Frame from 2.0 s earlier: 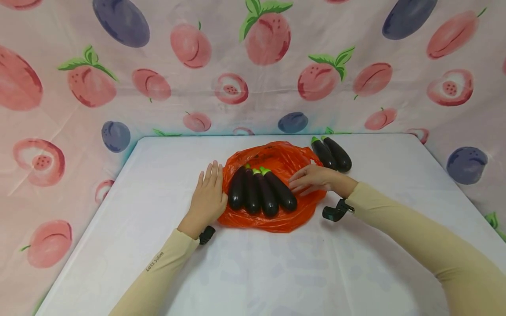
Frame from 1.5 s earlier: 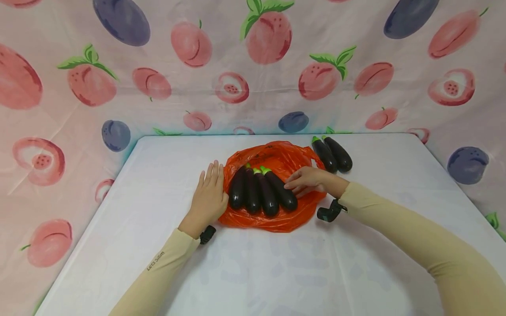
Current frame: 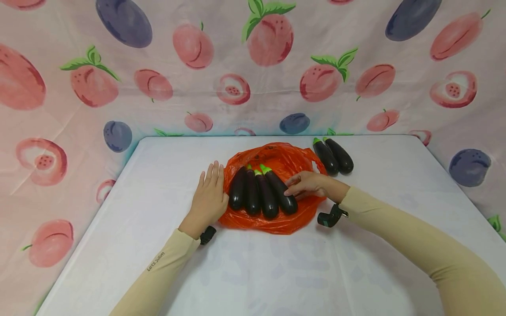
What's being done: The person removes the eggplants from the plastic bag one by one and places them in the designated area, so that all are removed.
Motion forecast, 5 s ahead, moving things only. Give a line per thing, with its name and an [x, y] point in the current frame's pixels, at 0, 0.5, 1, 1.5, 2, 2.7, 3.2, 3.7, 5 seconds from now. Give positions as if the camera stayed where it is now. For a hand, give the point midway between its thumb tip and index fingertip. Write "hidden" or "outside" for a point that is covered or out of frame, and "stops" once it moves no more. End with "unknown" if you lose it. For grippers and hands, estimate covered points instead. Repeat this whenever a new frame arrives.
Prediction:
dark purple eggplant with green stem: [281, 190] [281, 190] [281, 190] [280, 190] [283, 187] [285, 176] [290, 170] [295, 164] [324, 149]
right hand: [286, 189] [287, 190] [287, 190] [287, 190] [289, 187] [292, 175] [297, 170] [303, 165] [333, 152]

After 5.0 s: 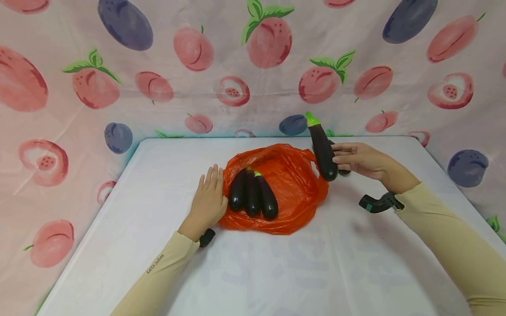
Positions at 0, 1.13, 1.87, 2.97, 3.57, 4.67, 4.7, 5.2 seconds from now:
dark purple eggplant with green stem: [323, 150] [343, 142] [356, 134] [365, 138] [364, 144] [359, 154] [359, 154] [358, 158]
right hand: [331, 153] [353, 144] [365, 139] [374, 143] [371, 149] [365, 156] stops

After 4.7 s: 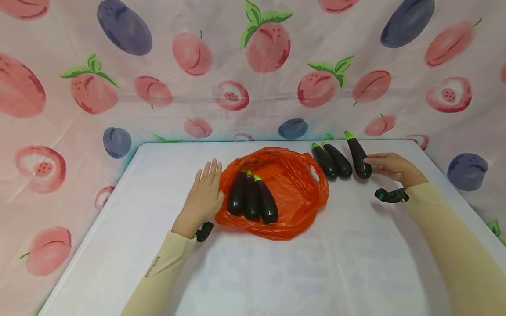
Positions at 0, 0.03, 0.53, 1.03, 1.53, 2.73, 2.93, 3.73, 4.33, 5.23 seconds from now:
right hand: [365, 159] [365, 159] [363, 162] [360, 162] [356, 162] [361, 160] [365, 159] [366, 154] [349, 154] [315, 168]

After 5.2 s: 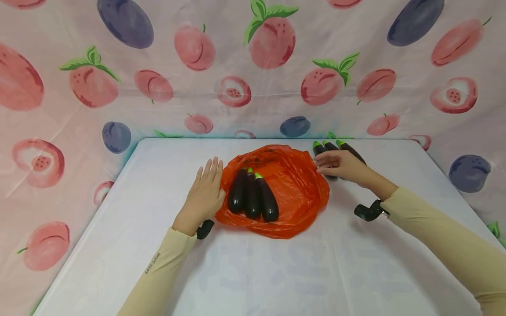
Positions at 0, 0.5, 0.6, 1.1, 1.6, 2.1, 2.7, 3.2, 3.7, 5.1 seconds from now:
right hand: [317, 166] [307, 169] [304, 170] [288, 179] [277, 183] [272, 186] [271, 189] stops

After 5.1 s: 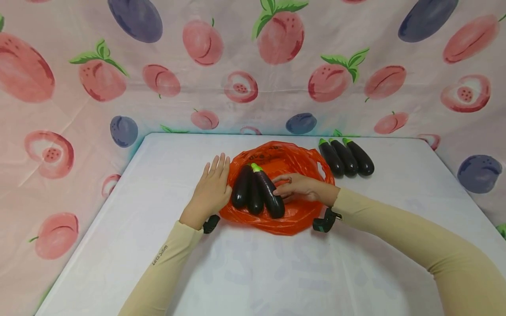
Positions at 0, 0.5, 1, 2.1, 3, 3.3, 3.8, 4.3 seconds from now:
dark purple eggplant with green stem: [270, 192] [270, 190] [272, 187] [281, 178] [301, 162] [311, 153] [334, 140] [355, 132]
right hand: [274, 187] [275, 185] [277, 182] [287, 176] [308, 159] [318, 152] [339, 139] [364, 132]

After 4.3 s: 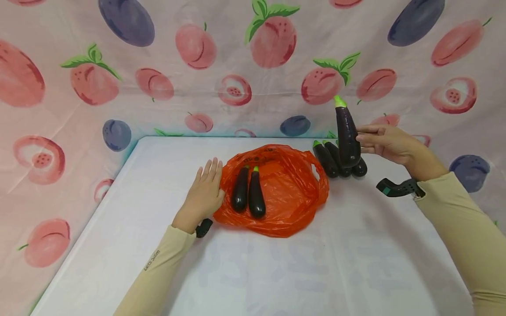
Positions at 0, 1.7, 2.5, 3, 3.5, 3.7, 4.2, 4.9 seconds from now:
dark purple eggplant with green stem: [347, 134] [378, 140] [379, 145] [378, 149] [378, 153] [377, 154] stops
right hand: [356, 134] [384, 139] [384, 146] unknown

